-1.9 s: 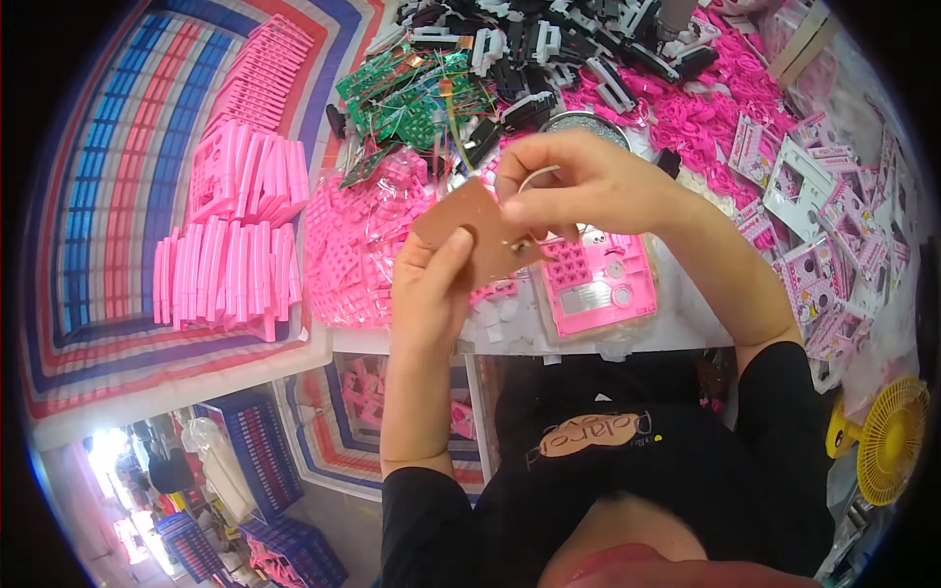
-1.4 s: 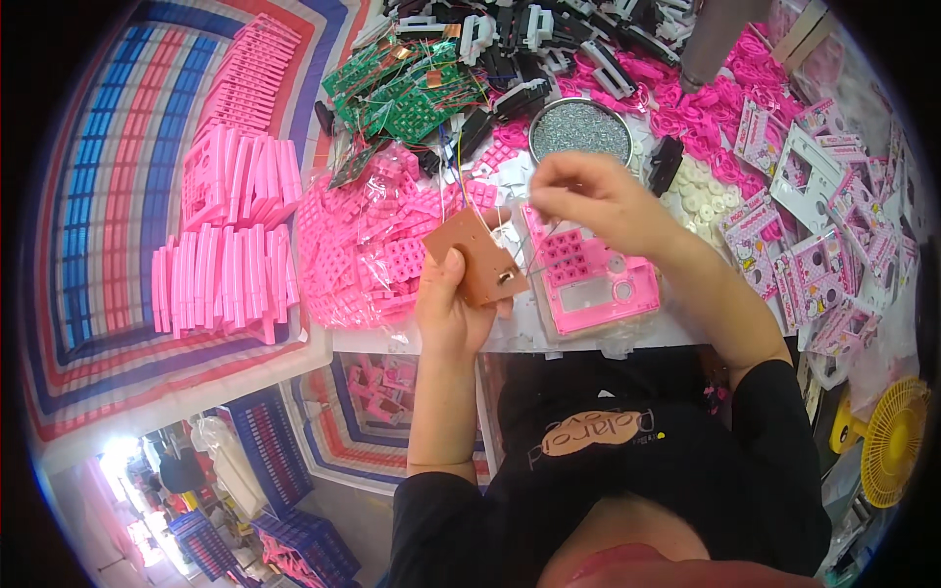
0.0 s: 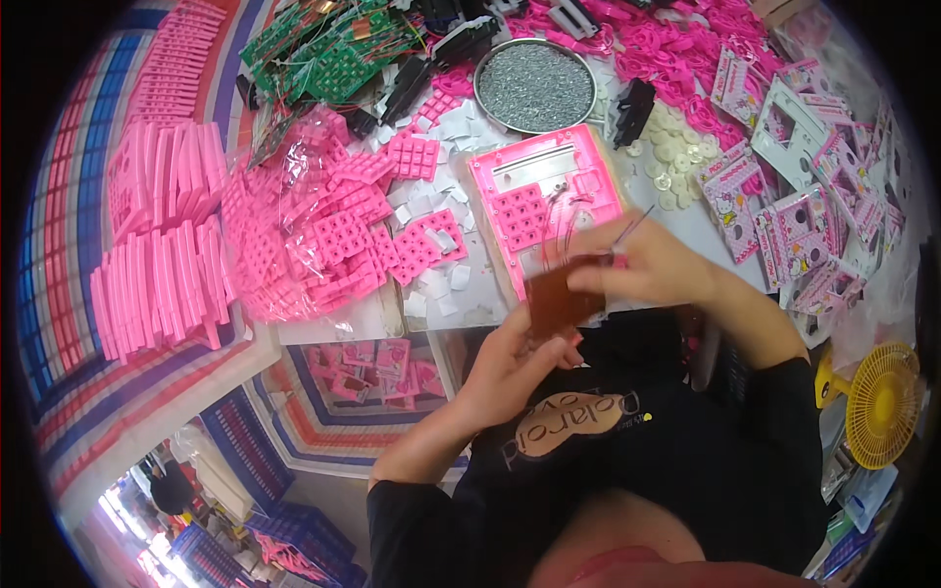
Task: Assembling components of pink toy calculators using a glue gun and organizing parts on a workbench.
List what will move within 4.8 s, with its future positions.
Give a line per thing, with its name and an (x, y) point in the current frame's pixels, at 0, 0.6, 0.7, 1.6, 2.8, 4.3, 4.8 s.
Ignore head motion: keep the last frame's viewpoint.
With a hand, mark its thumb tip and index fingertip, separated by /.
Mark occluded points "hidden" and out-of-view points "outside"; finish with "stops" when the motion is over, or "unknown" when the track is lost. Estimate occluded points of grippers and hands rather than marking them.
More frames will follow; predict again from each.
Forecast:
brown circuit board with wires: (566, 295) (531, 217) (533, 215) (522, 215) stops
gray electric screwdriver: outside outside outside hidden (656, 24) (728, 94) (761, 111)
left hand: (556, 343)/(565, 300) (513, 291)/(504, 254) (538, 291)/(526, 243) (550, 89)/(540, 82) (541, 237)/(537, 236) (544, 241)/(537, 237) (545, 149)/(536, 133)
right hand: (578, 286)/(544, 257) (532, 201)/(515, 175) (538, 196)/(519, 162) (556, 267)/(535, 218) (624, 28)/outside (552, 161)/(551, 118) (611, 163)/(605, 109)

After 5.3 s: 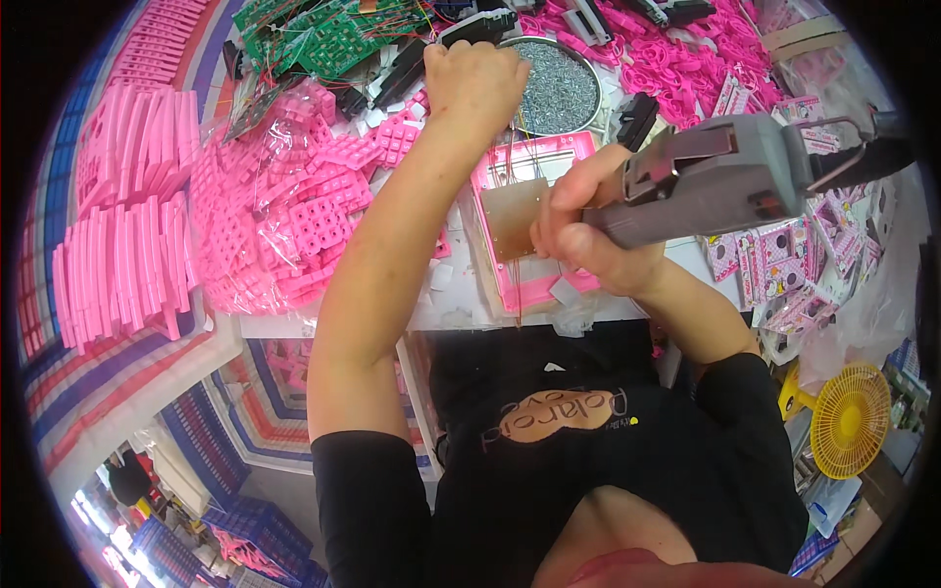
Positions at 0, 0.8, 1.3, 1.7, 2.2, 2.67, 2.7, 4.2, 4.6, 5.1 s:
gray electric screwdriver: (706, 184) (737, 180) (657, 103) (561, 83) (680, 27) stops
left hand: (523, 69)/(502, 69) (522, 262)/(518, 257) (533, 288)/(476, 241) (570, 314)/(556, 288) (516, 257)/(521, 251) (522, 267)/(518, 261) (521, 268)/(518, 261) (520, 270)/(514, 266) (552, 266)/(550, 262) (529, 261)/(530, 246)
right hand: (557, 240)/(564, 193) (567, 259)/(564, 193) (477, 177)/(488, 142) (449, 183)/(456, 157) (545, 254)/(536, 238) (544, 255)/(541, 244) (544, 256)/(540, 245) (554, 252)/(550, 235) (571, 274)/(567, 265) (552, 287)/(548, 270)

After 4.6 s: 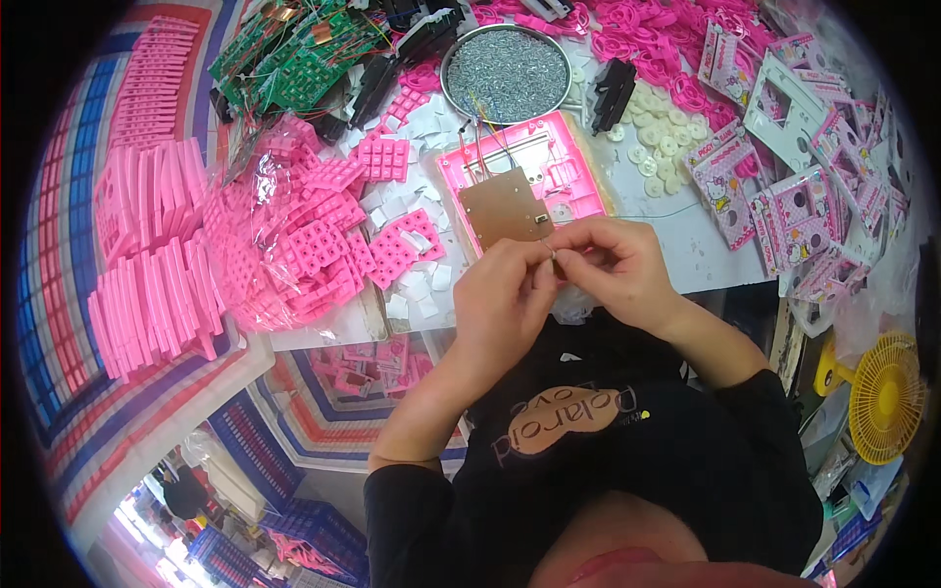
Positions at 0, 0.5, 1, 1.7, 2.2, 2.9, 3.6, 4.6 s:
left hand: (541, 256)/(538, 252) (518, 254)/(518, 238) (509, 259)/(507, 246) (484, 316)/(474, 293) (495, 263)/(505, 237) (506, 293)/(509, 261) (565, 304)/(584, 276) (562, 280)/(569, 246)
right hand: (560, 262)/(556, 253) (546, 277)/(536, 262) (548, 280)/(538, 269) (539, 280)/(524, 259) (551, 292)/(530, 262) (604, 277)/(603, 268) (611, 275)/(602, 267) (515, 143)/(536, 137)

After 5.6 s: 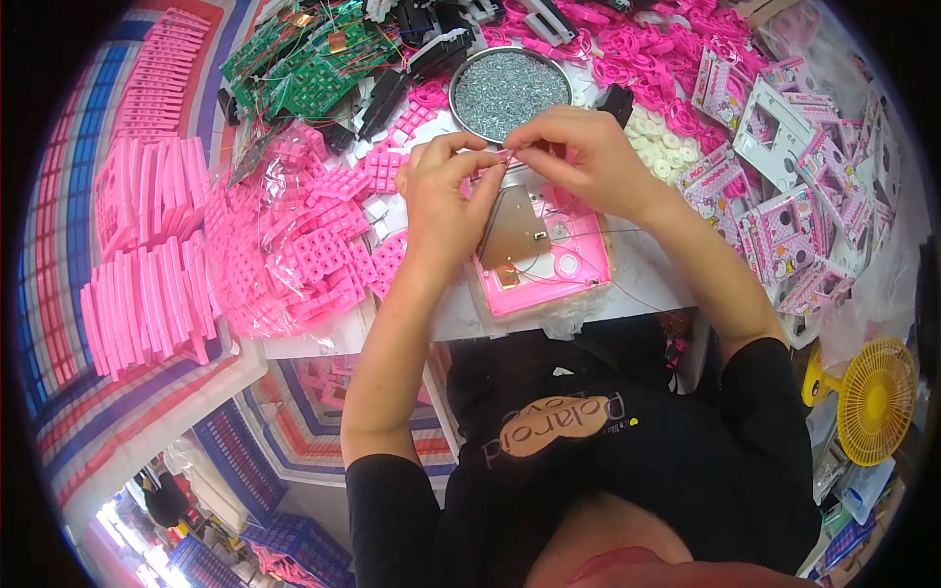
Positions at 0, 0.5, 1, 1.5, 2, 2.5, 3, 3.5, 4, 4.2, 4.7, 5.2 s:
left hand: (497, 169)/(495, 160) (492, 175)/(490, 163) (485, 174)/(478, 165) (503, 172)/(502, 161) (493, 184)/(487, 179) (523, 196)/(521, 192) (524, 182)/(515, 173) (526, 181)/(517, 175) (519, 177)/(523, 167) (523, 174)/(525, 163) (527, 217)/(535, 203) (529, 212)/(533, 200)
right hand: (527, 156)/(517, 144) (504, 155)/(494, 144) (521, 192)/(503, 162) (544, 164)/(536, 152) (522, 171)/(522, 158) (568, 227)/(569, 221) (560, 205)/(554, 193) (557, 218)/(553, 207) (558, 220)/(550, 209) (552, 213)/(540, 196) (570, 180)/(560, 168) (563, 184)/(565, 174)

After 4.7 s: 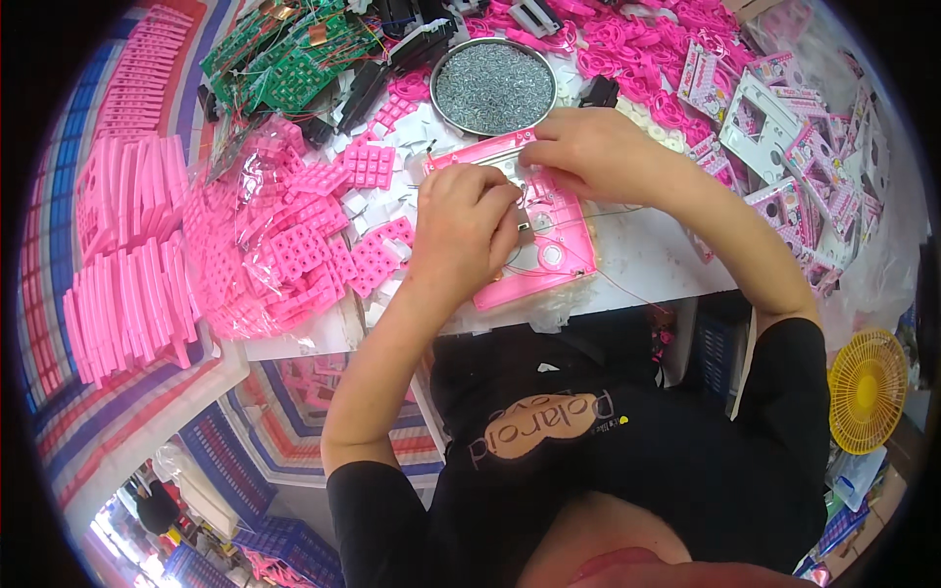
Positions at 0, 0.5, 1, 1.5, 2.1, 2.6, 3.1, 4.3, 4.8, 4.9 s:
gray electric screwdriver: (732, 11) (732, 11) (732, 11) (654, 4) (548, 16) (620, 6) outside stops
left hand: (508, 210)/(515, 195) (509, 205)/(514, 193) (515, 188)/(502, 184) (517, 172)/(502, 176) (516, 173)/(498, 163) (547, 269)/(560, 246) (473, 260)/(453, 222) (484, 193)/(479, 182) (489, 208)/(487, 195) (474, 200)/(470, 190)
right hand: (552, 172)/(541, 160) (544, 177)/(546, 166) (574, 160)/(571, 144) outside outside outside (441, 149)/(430, 140) (501, 186)/(495, 162) (518, 218)/(498, 176) (537, 237)/(520, 207)

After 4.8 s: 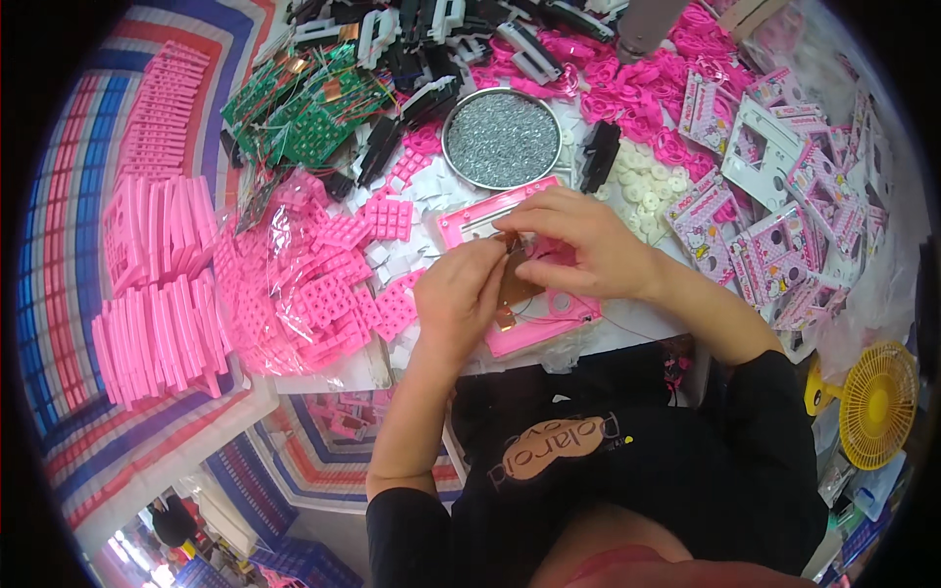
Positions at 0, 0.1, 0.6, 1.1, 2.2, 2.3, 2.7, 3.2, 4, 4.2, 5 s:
black and gray plastic module: (529, 53) (529, 53) (521, 33) (518, 236) (522, 245) (520, 246) (522, 263) (519, 264) (521, 256) (518, 262) (535, 253)
left hand: (504, 258)/(501, 247) (489, 251)/(485, 242) (489, 248)/(484, 239) (478, 246)/(474, 240) (481, 252)/(478, 243) (481, 250)/(478, 241) (490, 271)/(496, 251) (509, 245)/(504, 239) (498, 247)/(489, 244) (498, 249)/(491, 242) (499, 144)/(486, 140)
right hand: (530, 269)/(510, 230) (547, 286)/(531, 259) (522, 52)/(537, 19) (533, 245)/(530, 200) (547, 256)/(525, 213) (547, 259)/(520, 216) (542, 276)/(512, 245) (541, 278)/(532, 251) (543, 271)/(516, 235) (545, 276)/(516, 246) (671, 0)/outside

